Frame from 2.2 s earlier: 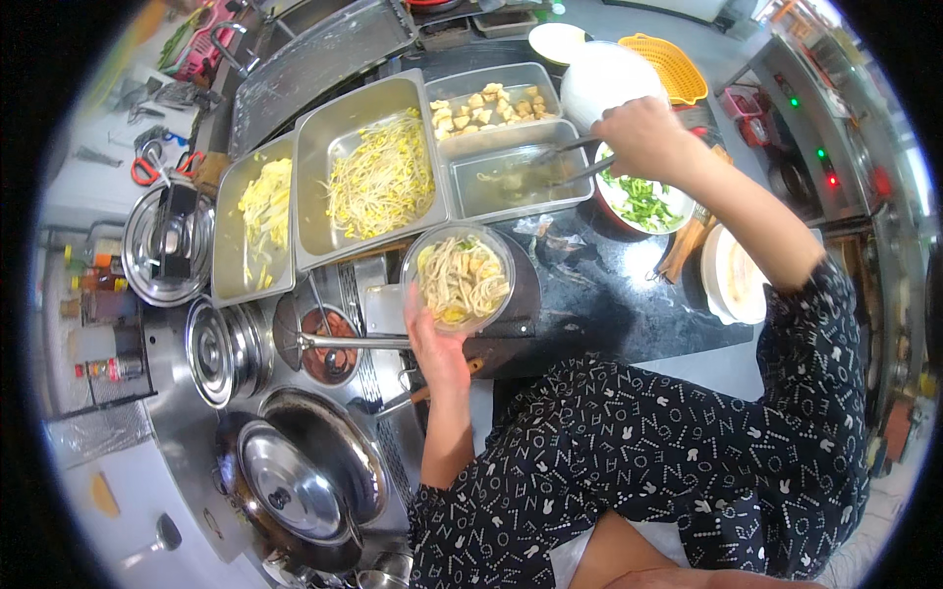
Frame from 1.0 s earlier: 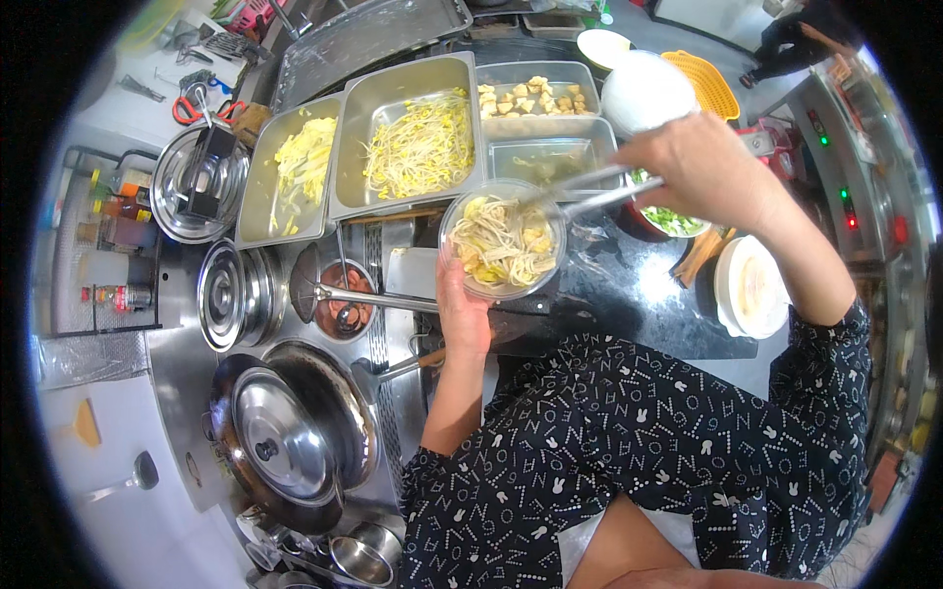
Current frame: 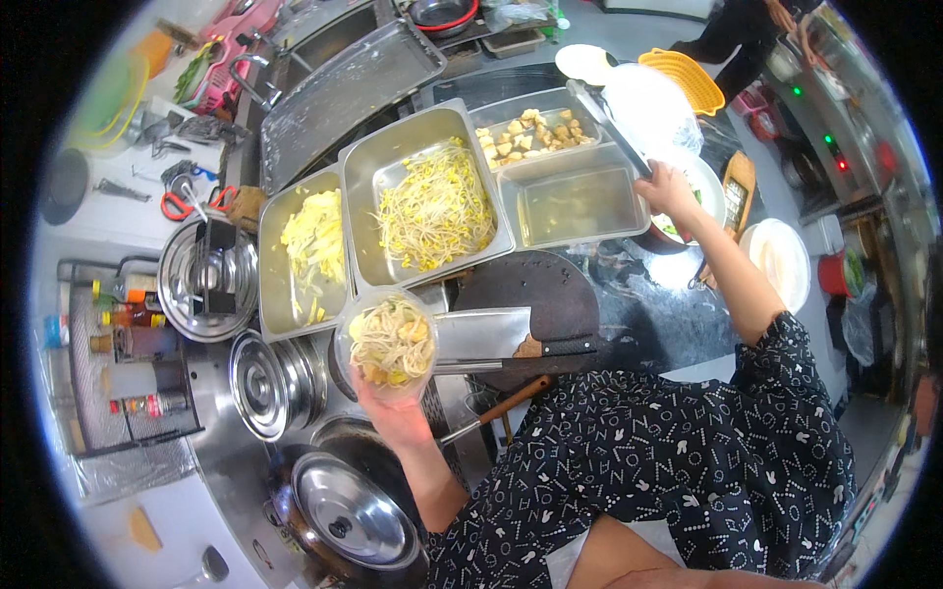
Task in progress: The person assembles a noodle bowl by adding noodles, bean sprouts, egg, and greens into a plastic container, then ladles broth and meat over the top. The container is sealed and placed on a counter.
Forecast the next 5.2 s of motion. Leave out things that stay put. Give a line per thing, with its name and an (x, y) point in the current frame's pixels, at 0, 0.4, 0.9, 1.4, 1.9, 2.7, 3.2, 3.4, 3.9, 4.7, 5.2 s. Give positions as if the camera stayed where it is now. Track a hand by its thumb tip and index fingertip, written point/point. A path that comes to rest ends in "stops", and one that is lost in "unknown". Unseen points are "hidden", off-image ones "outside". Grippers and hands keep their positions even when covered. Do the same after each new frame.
round clear plastic bowl of noodles: (387, 342) (352, 326) (333, 358) (333, 383) (332, 379) (331, 374) (401, 314) (467, 305) (551, 285) (461, 311) (364, 342)
metal tongs: (616, 137) (621, 40) outside (346, 51) (342, 107) (446, 1) (647, 139) (615, 161) (632, 266) (533, 120) (419, 182)
clear rectangular plastic tub: (575, 200) (601, 138) (408, 44) (362, 79) (345, 90) (420, 48) (590, 197) (570, 206) (433, 271) stops
left hand: (359, 375)/(363, 344) (319, 364)/(328, 333) (308, 389)/(317, 359) (312, 415)/(317, 392) (311, 406)/(319, 390) (319, 409)/(310, 387) (377, 343)/(371, 312) (414, 335)/(420, 302) (503, 307)/(503, 277) (413, 343)/(415, 315) (336, 378)/(338, 353)
right hand: (638, 182)/(648, 182) (669, 90)/(680, 89) (466, 11)/(481, 8) (389, 50)/(387, 41) (374, 76)/(363, 73) (463, 25)/(469, 17) (660, 196)/(665, 189) (628, 207)/(647, 199) (689, 260)/(670, 211) (591, 135)/(583, 90) (449, 188)/(440, 149)

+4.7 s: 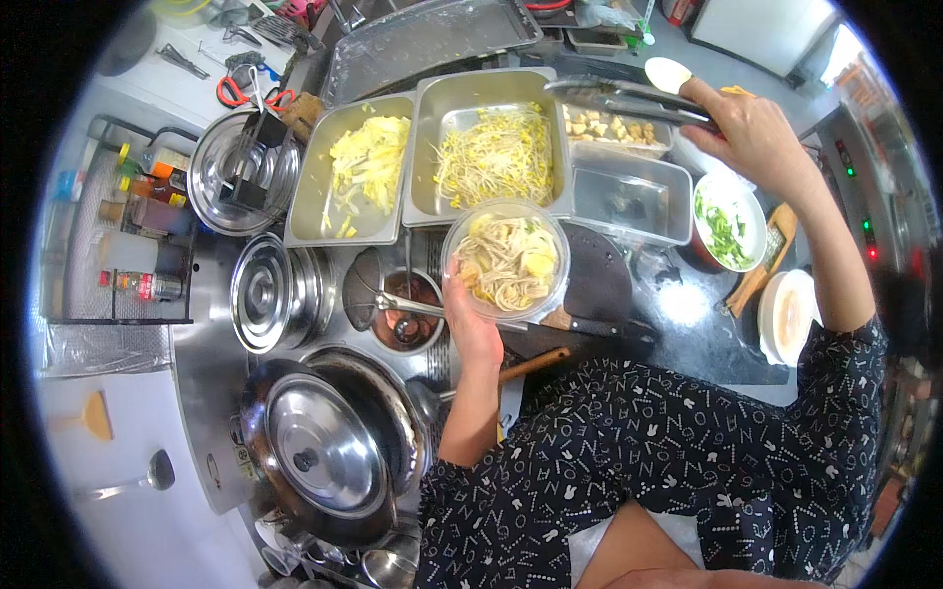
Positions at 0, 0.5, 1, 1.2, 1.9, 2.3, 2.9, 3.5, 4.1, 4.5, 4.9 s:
round clear plastic bowl of noodles: (505, 261) (394, 268) (345, 275) (334, 273) (332, 238) (332, 239) (401, 205) (439, 195) (436, 195) stops
metal tongs: (637, 100) (501, 126) (376, 133) (391, 119) (330, 200) (316, 187) (415, 179) (479, 161) (482, 173) (476, 161) (461, 142)
piece of yellow cabbage: hidden hidden hidden (363, 140) (282, 246) (313, 251) (358, 212) (400, 184) (396, 196) (386, 183) (397, 196)
left hand: (450, 277)/(456, 253) (355, 296)/(362, 273) (316, 311)/(319, 287) (307, 307)/(311, 282) (295, 275)/(307, 255) (296, 274)/(307, 252) (371, 235)/(366, 224) (403, 219)/(399, 203) (394, 216)/(394, 200) (388, 213)/(391, 197) (384, 210)/(394, 194)
right hand: (683, 129)/(686, 91) (530, 140)/(532, 103) (400, 133)/(400, 109) (414, 117)/(411, 92) (353, 173)/(365, 154) (347, 168)/(346, 142) (455, 184)/(462, 148) (532, 169)/(542, 147) (533, 176)/(531, 144) (527, 169)/(529, 142) (515, 153)/(524, 125)

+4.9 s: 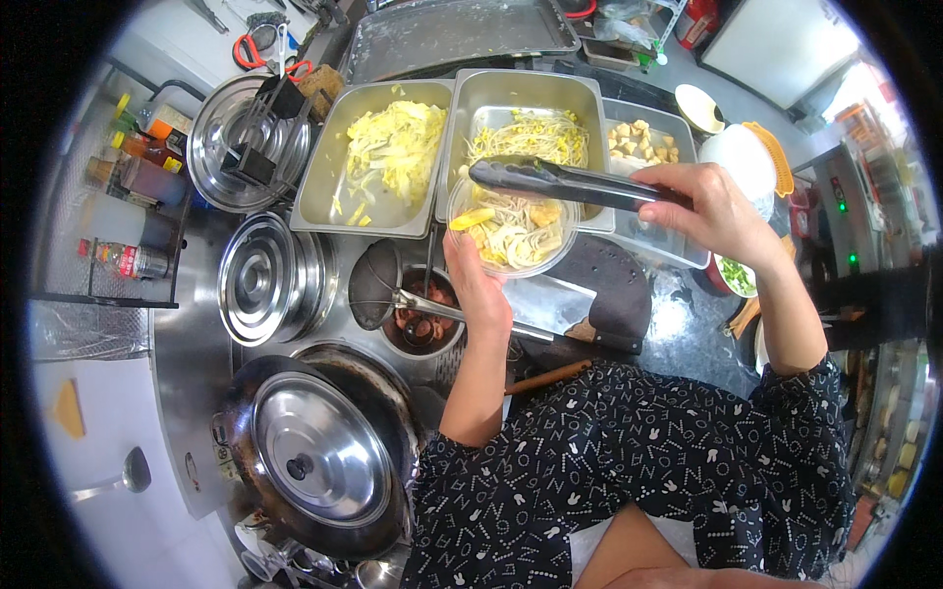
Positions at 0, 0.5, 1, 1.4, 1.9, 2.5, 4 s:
round clear plastic bowl of noodles: (511, 219) (472, 218) (409, 212) (391, 219) (382, 191) (632, 264) (865, 404)
metal tongs: (578, 184) (506, 190) (448, 132) (510, 99) hidden hidden hidden
piece of yellow cabbage: (471, 219) (428, 221) (374, 222) (357, 225) (345, 195) hidden (870, 400)
left hand: (460, 235)/(462, 214) (405, 233)/(420, 210) (354, 242)/(372, 218) (338, 248)/(346, 230) (366, 208)/(345, 184) (615, 261)/(620, 249) (865, 406)/(865, 399)
right hand: (643, 216)/(643, 181) (565, 196)/(557, 154) (514, 143)/(507, 97) (567, 116)/(568, 82) (529, 185)/(569, 151) (698, 375)/(707, 364) (766, 550)/(762, 549)

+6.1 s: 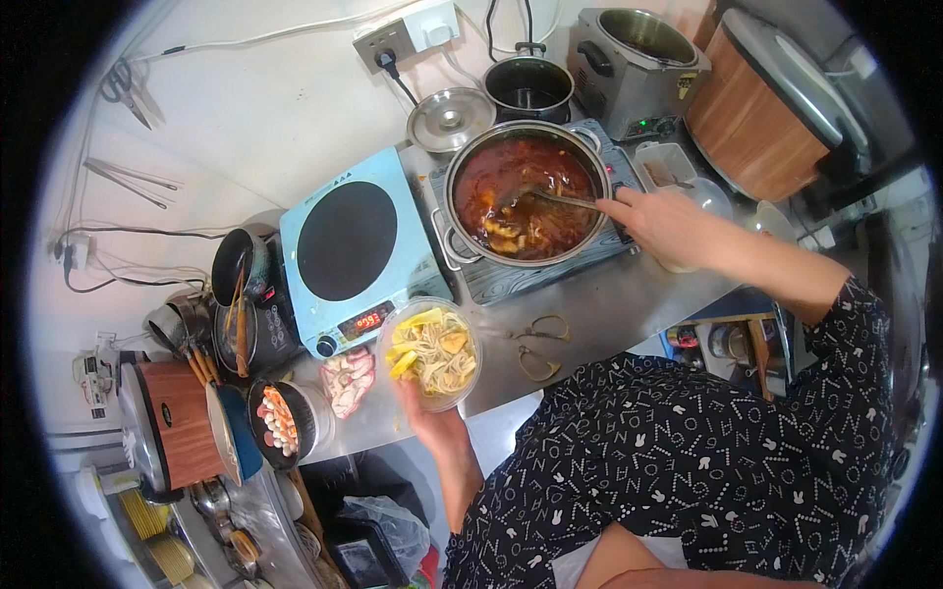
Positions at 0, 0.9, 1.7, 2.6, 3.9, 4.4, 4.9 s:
round clear plastic bowl of noodles: (429, 352) (443, 365) (473, 350) (478, 345) (449, 367) (437, 397) (433, 405)
black-handled metal ladle: (575, 202) (619, 231) (637, 232) (674, 218) (634, 250) (601, 266) (601, 266)
gold-handled scissors: (530, 343) (530, 343) (530, 343) (530, 343) (530, 343) (530, 343) (581, 362)
piece of yellow cabbage: (402, 364) (414, 377) (446, 368) (446, 363) hidden hidden hidden
scoop of meat pieces: hidden hidden (553, 222) (571, 206) (451, 371) (438, 399) (435, 407)
left hand: (403, 382)/(398, 358) (413, 398)/(408, 371) (438, 398)/(442, 355) (446, 393)/(438, 357) (408, 420)/(417, 369) (405, 456)/(407, 404) (402, 456)/(404, 412)
right hand: (638, 229)/(605, 201) (629, 223)/(635, 238) (664, 230)/(651, 240) (712, 220)/(686, 220) (688, 283)/(649, 246) (629, 306)/(601, 296) (577, 382)/(553, 342)

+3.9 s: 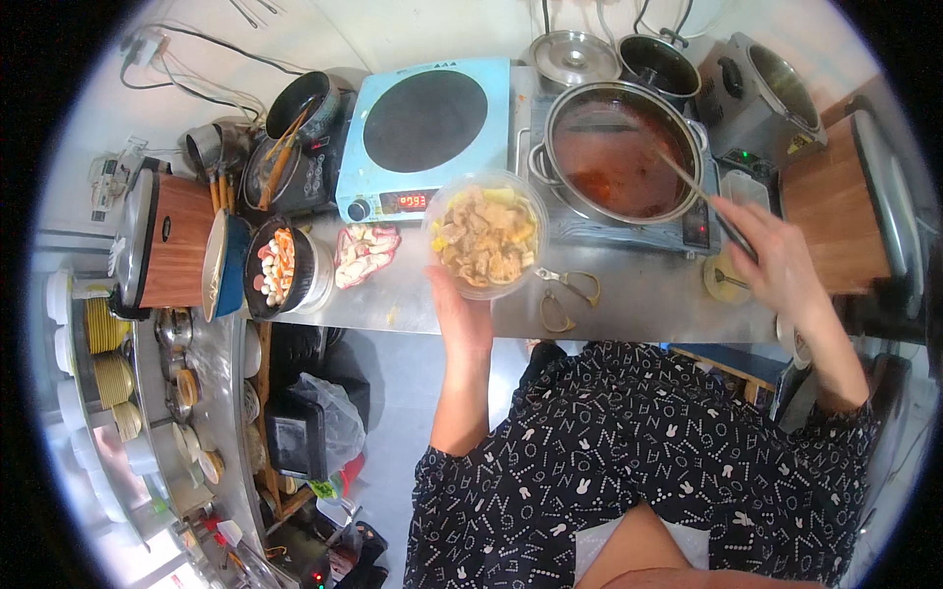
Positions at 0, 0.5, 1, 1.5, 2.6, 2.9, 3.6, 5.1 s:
round clear plastic bowl of noodles: (485, 234) (459, 258) (450, 268) (515, 264) (521, 263) (519, 261) (505, 259) (507, 255)
black-handled metal ladle: (701, 193) (671, 191) stops
gold-handled scissors: (564, 292) (564, 292) (594, 301) (555, 266) (551, 274) (563, 275) (595, 243) (598, 239)
scoop of meat pieces: (485, 239) (459, 261) (450, 270) (513, 269) (515, 264) (516, 262) (501, 262) (502, 260)
left hand: (425, 263)/(450, 228) (404, 299)/(424, 258) (398, 302)/(415, 268) (445, 277)/(470, 246) (453, 267)/(479, 238) (445, 267)/(480, 237) (422, 273)/(462, 238) (426, 264)/(465, 232)
right hand: (732, 249)/(713, 199) (668, 257)/(648, 234) (586, 314)/(580, 268) (582, 279)/(553, 250) (577, 283)/(560, 264) (592, 293)/(571, 257) (627, 267)/(600, 222) (636, 248)/(602, 209)

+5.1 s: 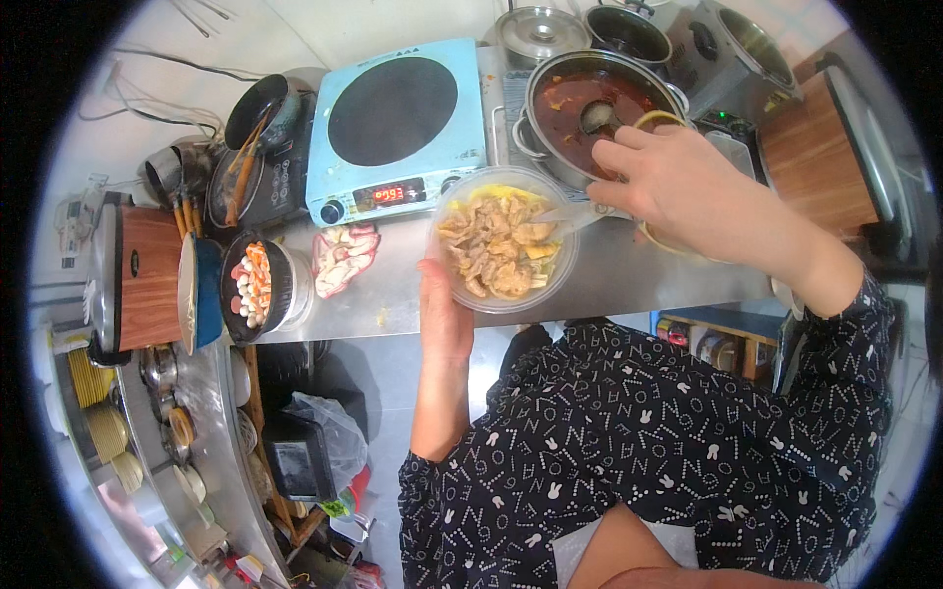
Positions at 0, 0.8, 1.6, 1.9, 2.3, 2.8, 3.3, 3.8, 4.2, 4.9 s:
round clear plastic bowl of noodles: (502, 239) (506, 232) (498, 235) (503, 236) (496, 237) (484, 239) (481, 240) (499, 251) (502, 253) (514, 254)
gold-handled scissors: (601, 211) (588, 183) (619, 216) (600, 231) (588, 245) (591, 245) (580, 240) (563, 208) (537, 211) (580, 194)
scoop of meat pieces: (498, 244) (500, 237) (493, 240) (497, 241) (492, 241) (481, 244) (477, 243) (499, 257) (501, 263) (512, 258)
left hand: (420, 258)/(452, 220) (428, 255)/(450, 213) (416, 257)/(448, 219) (418, 259)/(449, 219) (416, 263)/(444, 221) (404, 269)/(431, 228) (403, 269)/(430, 223) (419, 277)/(442, 228) (417, 279)/(447, 226) (430, 276)/(456, 229)
right hand: (642, 216)/(605, 179) (614, 220)/(601, 167) (652, 254)/(635, 205) (644, 260)/(624, 223) (625, 258)/(616, 235) (625, 265)/(609, 233) (621, 261)/(594, 224) (574, 206)/(550, 180) (572, 201)/(553, 185) (615, 200)/(599, 177)

